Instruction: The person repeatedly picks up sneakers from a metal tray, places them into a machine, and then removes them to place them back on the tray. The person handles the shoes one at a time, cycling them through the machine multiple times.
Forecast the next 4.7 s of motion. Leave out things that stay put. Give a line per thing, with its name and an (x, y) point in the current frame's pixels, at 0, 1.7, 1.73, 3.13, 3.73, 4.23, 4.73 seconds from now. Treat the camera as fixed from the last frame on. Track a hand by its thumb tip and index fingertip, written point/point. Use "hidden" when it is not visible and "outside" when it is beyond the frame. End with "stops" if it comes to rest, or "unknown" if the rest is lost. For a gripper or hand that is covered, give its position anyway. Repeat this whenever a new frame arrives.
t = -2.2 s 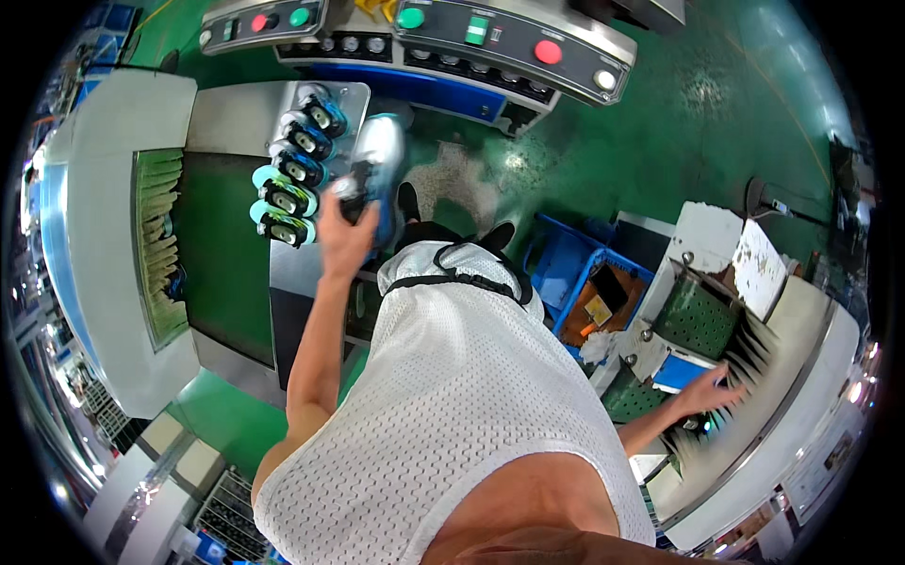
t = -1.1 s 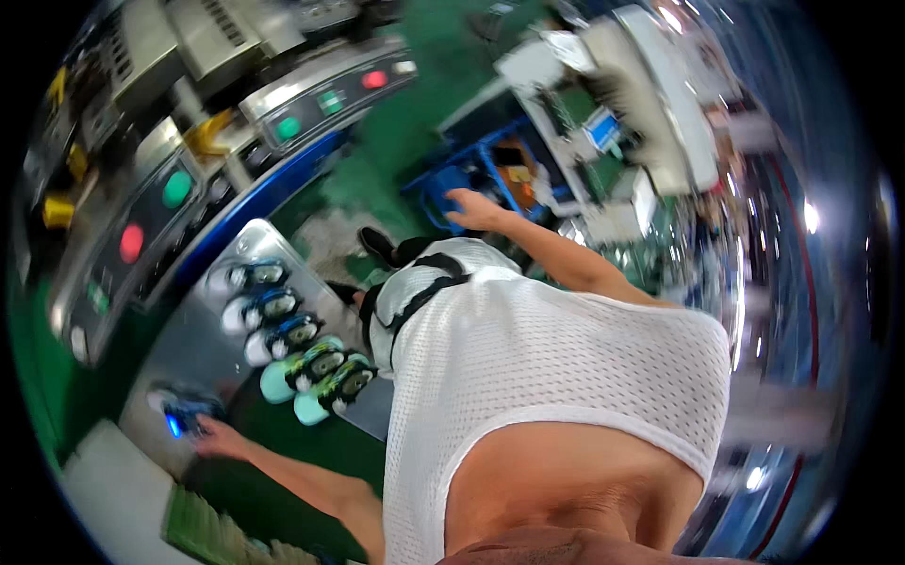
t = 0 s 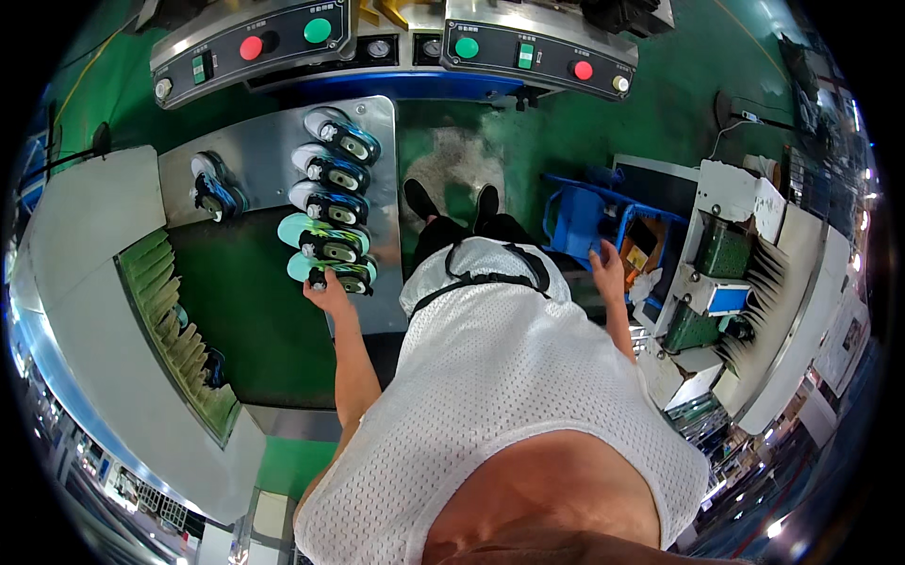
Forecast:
mint green sneaker: hidden (716, 339) (714, 334) (599, 120) (722, 128) (703, 123) (746, 253)
mint green sneaker: hidden hidden hidden outside outside outside (691, 176)
left hand: (326, 266)/(306, 278) (338, 258)/(317, 256) (329, 258)/(309, 258) (435, 86)/(413, 46) outside outside (647, 162)/(640, 131)
right hand: (591, 254)/(602, 242) (725, 340)/(721, 334) (723, 338)/(720, 332) (605, 157)/(598, 130) (712, 158)/(701, 141) (699, 155)/(694, 143) (727, 273)/(725, 259)

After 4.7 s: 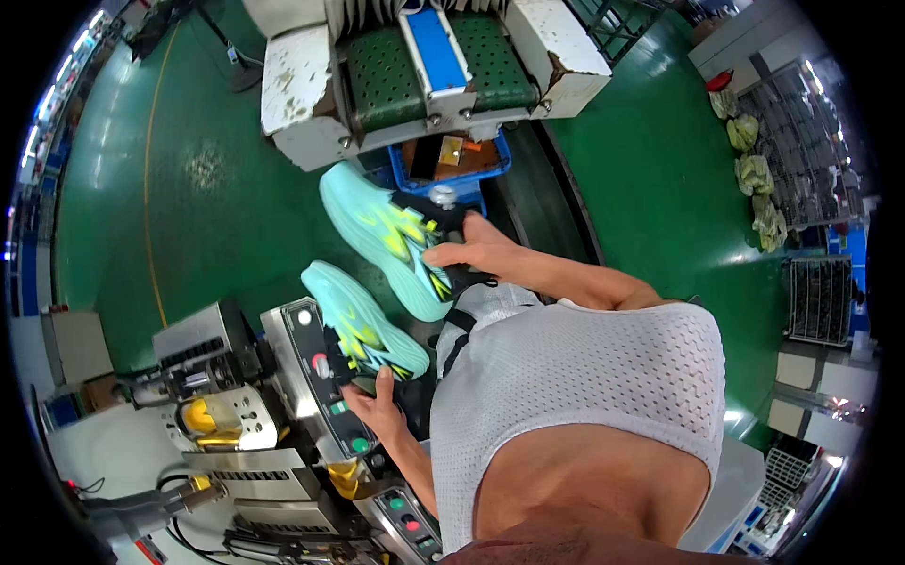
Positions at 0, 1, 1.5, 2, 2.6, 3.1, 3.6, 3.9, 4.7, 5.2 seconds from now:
mint green sneaker: (389, 240) (477, 20) stops
mint green sneaker: (361, 325) (387, 27) stops
mint green sneaker: hidden (588, 529) (588, 529) (588, 529) (570, 514) (533, 508) (403, 536) (315, 494) outside (289, 528)
mint green sneaker: hidden hidden (293, 551) (293, 551) (293, 551) (293, 551) (293, 551) (293, 551) outside (479, 507)
left hand: (380, 370)/(355, 362) (416, 198)/(392, 191) (520, 472)/(518, 474) (571, 499)/(569, 511) (570, 503)/(573, 512) (546, 502)/(540, 510) (399, 554)/(374, 558) (320, 561)/outside outside (492, 495)/(503, 500)
right hand: (427, 259)/(409, 227) (391, 94)/(374, 77) (415, 349)/(401, 350) (412, 355)/(398, 353) (451, 328)/(440, 313) (476, 484)/(466, 477) (383, 504)/(397, 502) (319, 470)/(322, 469) (308, 555)/(308, 547) (294, 532)/(273, 517)

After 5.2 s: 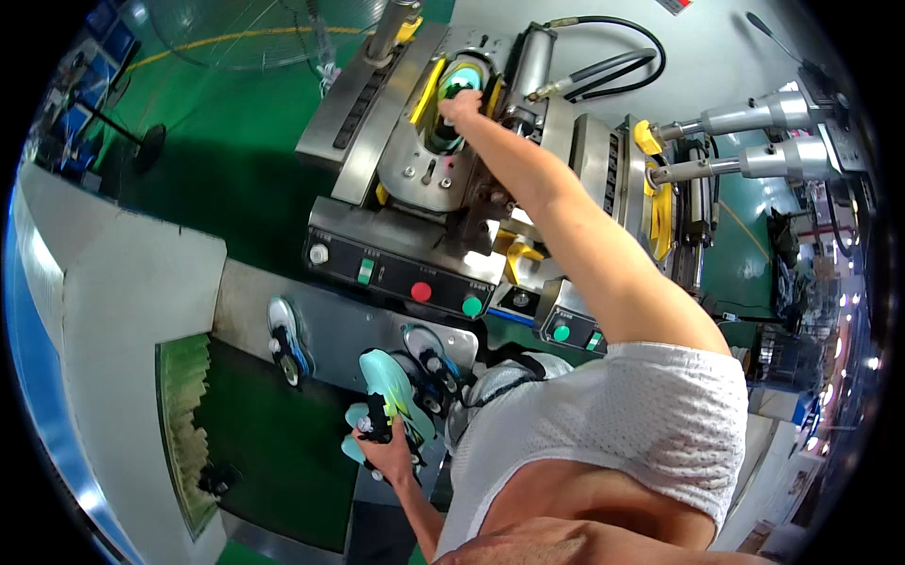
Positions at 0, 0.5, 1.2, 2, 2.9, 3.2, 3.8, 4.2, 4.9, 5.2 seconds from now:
mint green sneaker: (392, 400) (377, 491) (363, 460) (351, 466) (616, 530) (639, 529) (649, 540) stops
mint green sneaker: (361, 452) (361, 452) (361, 452) (404, 465) outside outside hidden hidden hidden hidden
white and blue sneaker: (216, 479) (216, 479) (216, 479) (216, 479) (216, 479) (216, 479) (216, 479) (216, 479) (166, 473) (176, 422)
left hand: (395, 417)/(365, 414) (389, 499)/(379, 514) (389, 461)/(367, 473) (362, 485)/(340, 466) (610, 547)/(633, 525) (613, 555)/(630, 535) (161, 455)/(160, 453) (148, 466)/(136, 471) (158, 480)/(153, 476) (163, 468)/(150, 452)
right hand: (445, 102)/(474, 97) (436, 196)/(443, 150) (403, 454)/(377, 431) (416, 468)/(417, 431) outside outside (395, 481)/(403, 455) (402, 469)/(414, 452) (222, 463)/(218, 436) (184, 471)/(165, 437)

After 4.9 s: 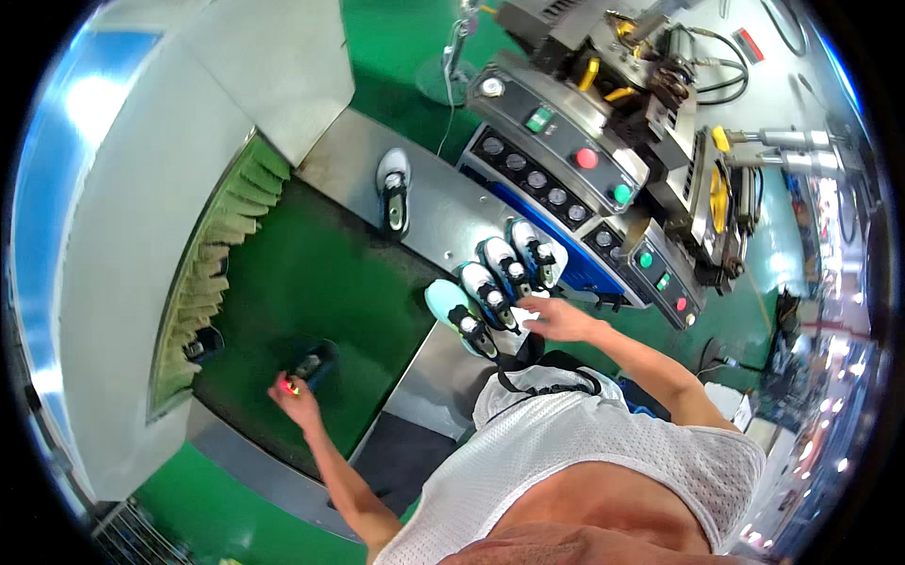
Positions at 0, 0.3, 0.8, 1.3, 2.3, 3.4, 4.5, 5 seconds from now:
white and blue sneaker: (307, 369) (476, 289) (655, 252) (667, 186) hidden hidden hidden hidden
white and blue sneaker: (222, 266) (222, 266) (222, 266) (222, 266) (222, 266) (374, 331) (697, 228) (695, 220)
left hand: (295, 376)/(284, 370) (500, 323)/(496, 300) (685, 269)/(701, 248) (627, 290)/(626, 269) (327, 296)/(317, 280) (368, 339)/(346, 328) (623, 193)/(622, 168) (603, 70)/(593, 51)
right hand: (530, 329)/(522, 306) (502, 332)/(501, 290) (711, 282)/(705, 268) (689, 182)/(699, 191) (628, 275)/(650, 245) (552, 336)/(555, 317) (701, 266)/(676, 236) (699, 253)/(680, 226)

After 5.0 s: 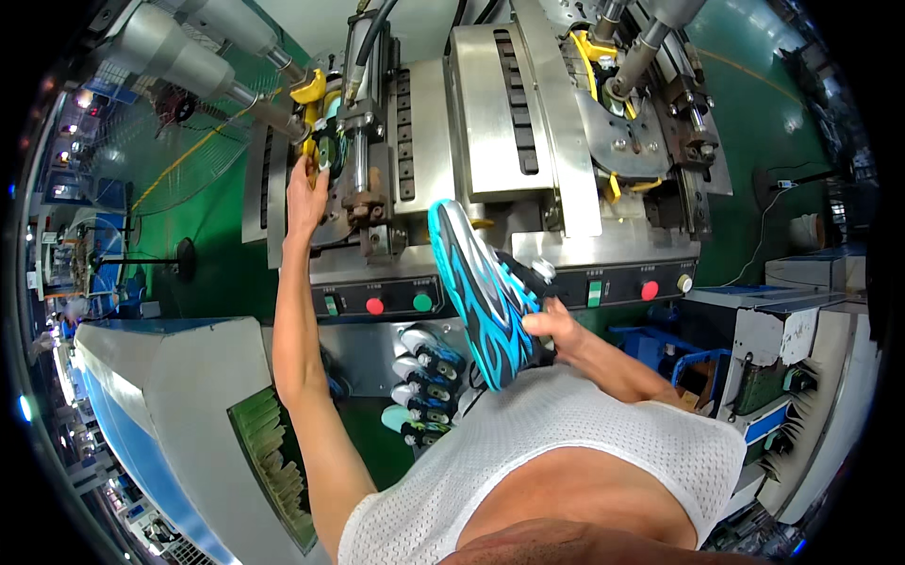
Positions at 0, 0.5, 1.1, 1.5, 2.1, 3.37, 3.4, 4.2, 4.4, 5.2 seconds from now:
mint green sneaker: (328, 138) (326, 139) (323, 402) (407, 482) (424, 462) (302, 397) (296, 387) (296, 355) stops
white and blue sneaker: (485, 294) (503, 269) (331, 141) (351, 127) (344, 128) hidden hidden hidden hidden hidden
white and blue sneaker: (306, 498) (306, 498) (306, 498) (306, 498) (306, 498) (306, 498) (306, 498) (309, 476) (310, 475) (443, 448)
left hand: (324, 171)/(305, 158) (325, 136)/(299, 132) (338, 421)/(315, 423) (409, 482)/(399, 495) (430, 461)/(419, 469) (325, 392)/(309, 392) (319, 382)/(302, 382) (305, 481)/(302, 482) (314, 478)/(310, 476) (451, 423)/(448, 408)
right hand: (522, 326)/(494, 290) (528, 308)/(517, 271) (324, 132)/(338, 125) (344, 119)/(358, 105) (338, 119)/(353, 105) (436, 403)/(420, 380) (440, 402)/(425, 378) (605, 387)/(612, 371) (560, 393)/(568, 382) (452, 425)/(452, 387)

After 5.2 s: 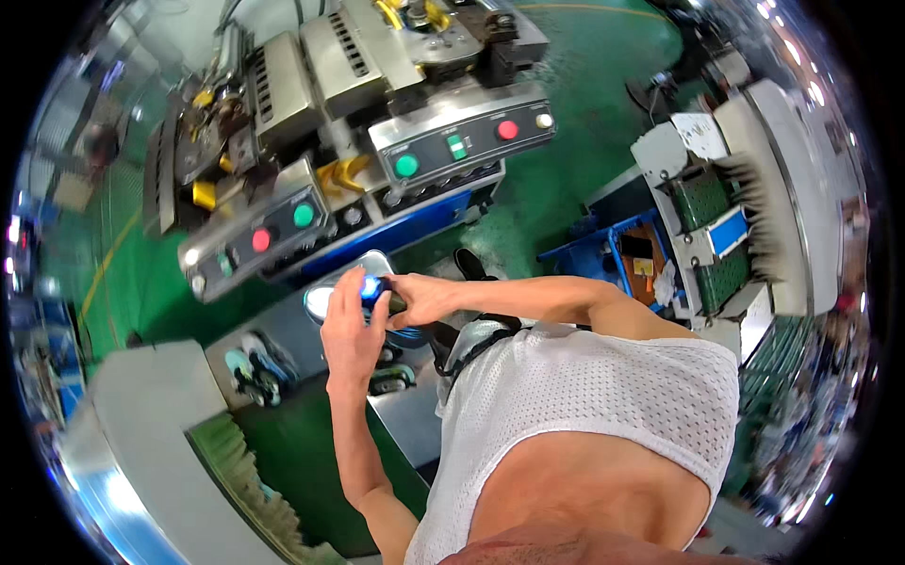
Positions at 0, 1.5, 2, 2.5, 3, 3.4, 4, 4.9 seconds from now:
white and blue sneaker: (269, 359) (269, 359) (269, 359) (269, 359) (269, 359) (269, 359) (280, 357) (671, 203)
white and blue sneaker: hidden (409, 54) (377, 305) (408, 448) (396, 417) (390, 417) (374, 352) (723, 269)
white and blue sneaker: (362, 299) (516, 76) (398, 46) (390, 46) hidden hidden hidden hidden
left hand: (376, 301)/(359, 273) (389, 59)/(381, 62) (377, 339)/(353, 340) (419, 455)/(411, 469) (416, 417)/(401, 427) (292, 422)/(282, 424) (281, 367)/(269, 370) (665, 214)/(660, 187)
right hand: (394, 327)/(377, 292) (526, 106)/(526, 98) (403, 55)/(415, 55) (390, 65)/(399, 42) (391, 275)/(359, 250) (420, 421)/(387, 419) (387, 354)/(374, 328) (722, 274)/(738, 275)

